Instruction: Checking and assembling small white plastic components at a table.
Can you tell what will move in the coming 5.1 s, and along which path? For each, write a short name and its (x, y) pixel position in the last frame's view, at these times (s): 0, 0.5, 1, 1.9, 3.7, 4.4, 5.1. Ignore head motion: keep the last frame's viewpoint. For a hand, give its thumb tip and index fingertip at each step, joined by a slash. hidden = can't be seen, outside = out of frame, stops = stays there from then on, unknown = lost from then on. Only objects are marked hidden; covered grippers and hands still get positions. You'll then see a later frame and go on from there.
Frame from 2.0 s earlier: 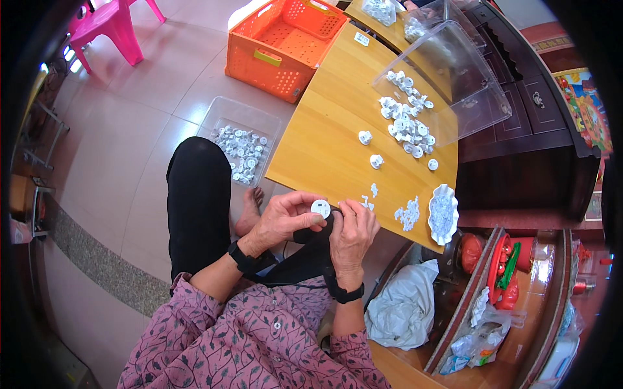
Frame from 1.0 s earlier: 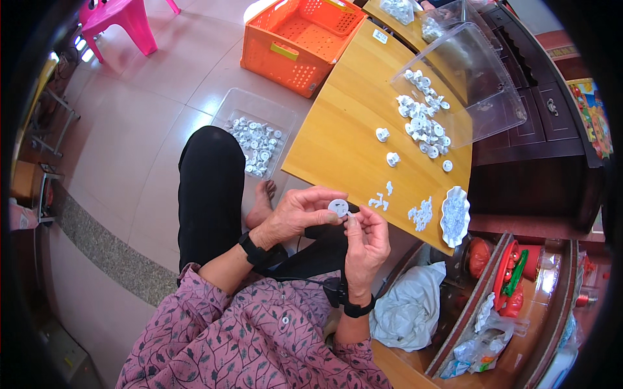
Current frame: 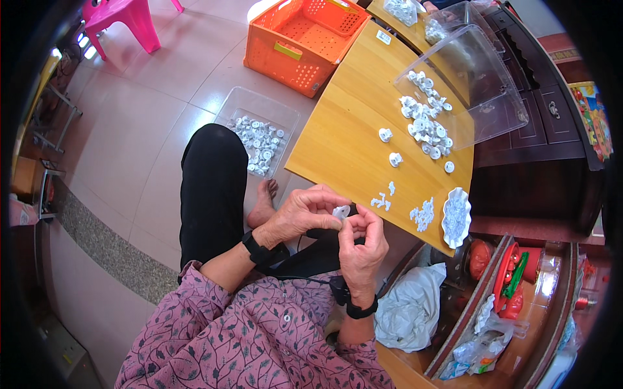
white round plastic component: (395, 159) (395, 159) (395, 159) (395, 159) (385, 174) (332, 216) (331, 212)
left hand: (339, 225)/(347, 202) (337, 231)/(347, 206) (337, 227)/(345, 205) (334, 230)/(343, 205) (289, 158)/(295, 154) (332, 220)/(339, 209) (332, 217)/(338, 209)
right hand: (346, 221)/(358, 206) (344, 220)/(354, 210) (343, 221)/(346, 223) (339, 220)/(339, 222) (396, 175)/(400, 170) (365, 217)/(365, 212) (386, 219)/(390, 209)

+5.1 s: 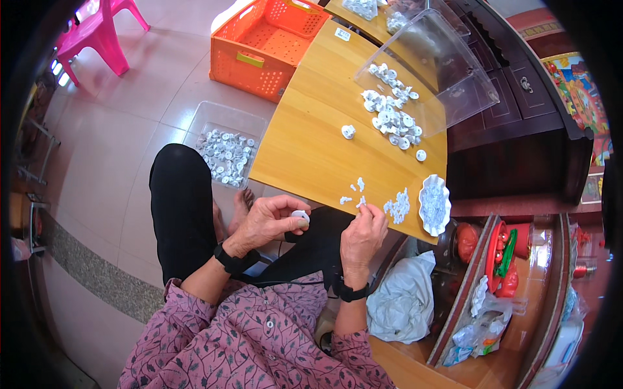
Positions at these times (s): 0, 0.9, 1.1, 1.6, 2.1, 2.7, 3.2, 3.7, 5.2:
left hand: (302, 220)/(309, 211) (302, 217)/(309, 209) (302, 216)/(308, 208) (298, 206)/(309, 203) (299, 205)/(310, 197) (303, 218)/(313, 202) (302, 220)/(312, 200) (299, 212)/(309, 200) (303, 219)/(310, 203)
right hand: (360, 215)/(363, 205) (346, 213)/(350, 200) (342, 214)/(347, 202) (347, 213)/(351, 211) (331, 219)/(331, 213) (319, 218)/(320, 217) (319, 222)/(321, 220) (318, 222)/(322, 220) (312, 223)/(318, 220)

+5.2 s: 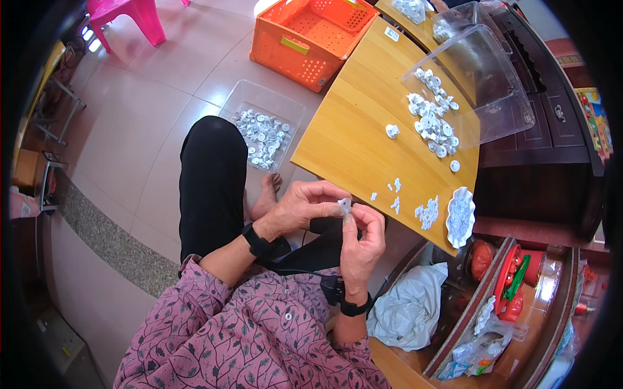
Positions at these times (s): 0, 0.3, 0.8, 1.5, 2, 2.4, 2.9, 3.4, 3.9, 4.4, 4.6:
white round plastic component: (345, 205) (344, 206) (343, 205) (342, 205) (289, 145) hidden hidden hidden hidden hidden hidden
left hand: (338, 210)/(347, 196) (338, 209)/(347, 195) (337, 212)/(346, 198) (336, 211)/(344, 199) (282, 145)/(286, 136) (266, 124)/(265, 119) (295, 156)/(291, 144) (314, 172)/(308, 159) (327, 185)/(326, 174) (334, 192)/(332, 183) (334, 191)/(333, 183)
right hand: (347, 216)/(353, 214) (349, 214)/(354, 215) (347, 213)/(350, 214) (346, 211)/(347, 212) (355, 210)/(358, 209) (390, 200)/(392, 197) (377, 205)/(379, 197) (374, 202)/(378, 201) (382, 191)/(381, 193) (386, 189)/(384, 188) (394, 170)/(395, 167)

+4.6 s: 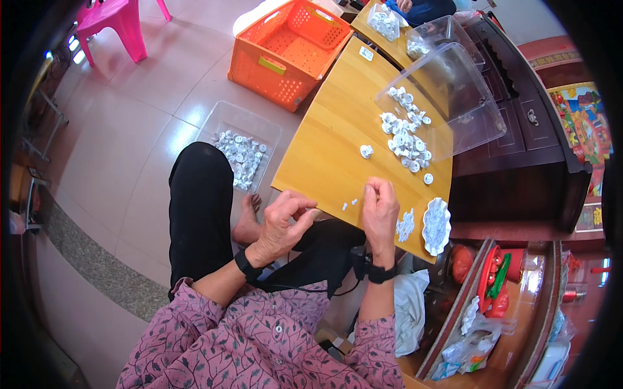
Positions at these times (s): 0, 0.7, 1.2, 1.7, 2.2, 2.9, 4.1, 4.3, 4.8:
white round plastic component: (366, 151) (328, 179) (323, 191) (322, 197) (321, 204) (327, 213) (329, 216) stops
left hand: (313, 211)/(312, 205) (308, 206)/(306, 192) (320, 204)/(321, 183) (323, 205)/(327, 191) (312, 200)/(323, 189) (318, 215)/(329, 199) (324, 226)/(330, 206) stops
right hand: (369, 188)/(370, 185) (338, 185)/(337, 182) (338, 195)/(335, 192) (350, 206)/(348, 202) (342, 220)/(341, 214) (337, 222)/(340, 220) stops

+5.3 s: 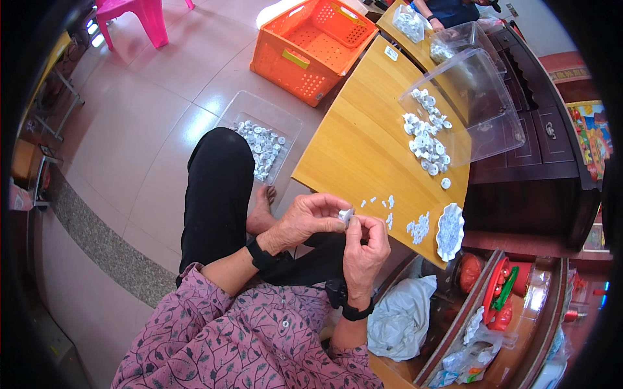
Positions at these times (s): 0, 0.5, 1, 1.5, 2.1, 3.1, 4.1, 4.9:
bunch of white round plastic components: (430, 154) (430, 154) (430, 154) (430, 154) (430, 154) (430, 154) (430, 154) (409, 156)
left hand: (341, 224)/(348, 205) (341, 224)/(347, 206) (339, 225)/(346, 207) (337, 225)/(345, 208) (335, 223)/(345, 206) (259, 137)/(254, 128) (286, 163)/(289, 159) (286, 163)/(295, 163)
right hand: (354, 220)/(357, 221) (353, 219)/(357, 220) (352, 220)/(355, 220) (349, 220)/(351, 220) (348, 218)/(347, 219) (377, 211)/(379, 208) (437, 184)/(452, 164) (413, 178)/(415, 150)

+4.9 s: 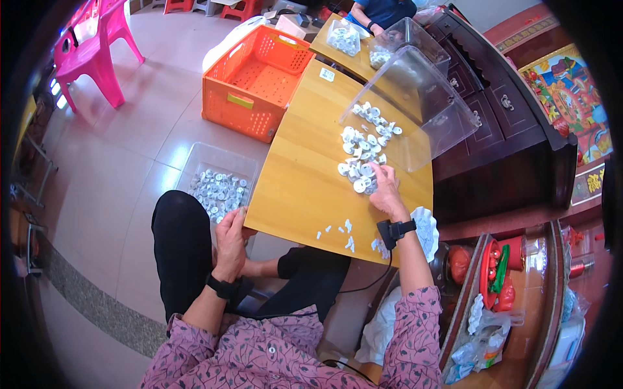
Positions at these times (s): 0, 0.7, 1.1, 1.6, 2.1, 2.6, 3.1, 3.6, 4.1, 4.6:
bunch of white round plastic components: (361, 174) (342, 189) stops
tiny white plastic pin: hidden hidden hidden hidden hidden (319, 234) (319, 234) (321, 238) (319, 248) (316, 247)
left hand: (241, 210)/(249, 208) (242, 208)/(251, 211) (234, 211)/(234, 201) (269, 231)/(269, 220) (285, 240)/(288, 234) (291, 251)/(302, 241) (290, 250)/(298, 238) (292, 251)/(300, 239) (294, 252)/(301, 240) (297, 252)/(305, 241)
right hand: (373, 193)/(369, 165) (362, 211)/(352, 176) (371, 214)/(369, 200) (333, 202)/(338, 207) (336, 203)/(337, 210) (302, 258)/(301, 268) (325, 246)/(326, 241) (322, 250)/(324, 240) (324, 246)/(323, 246) (317, 250)/(319, 240)

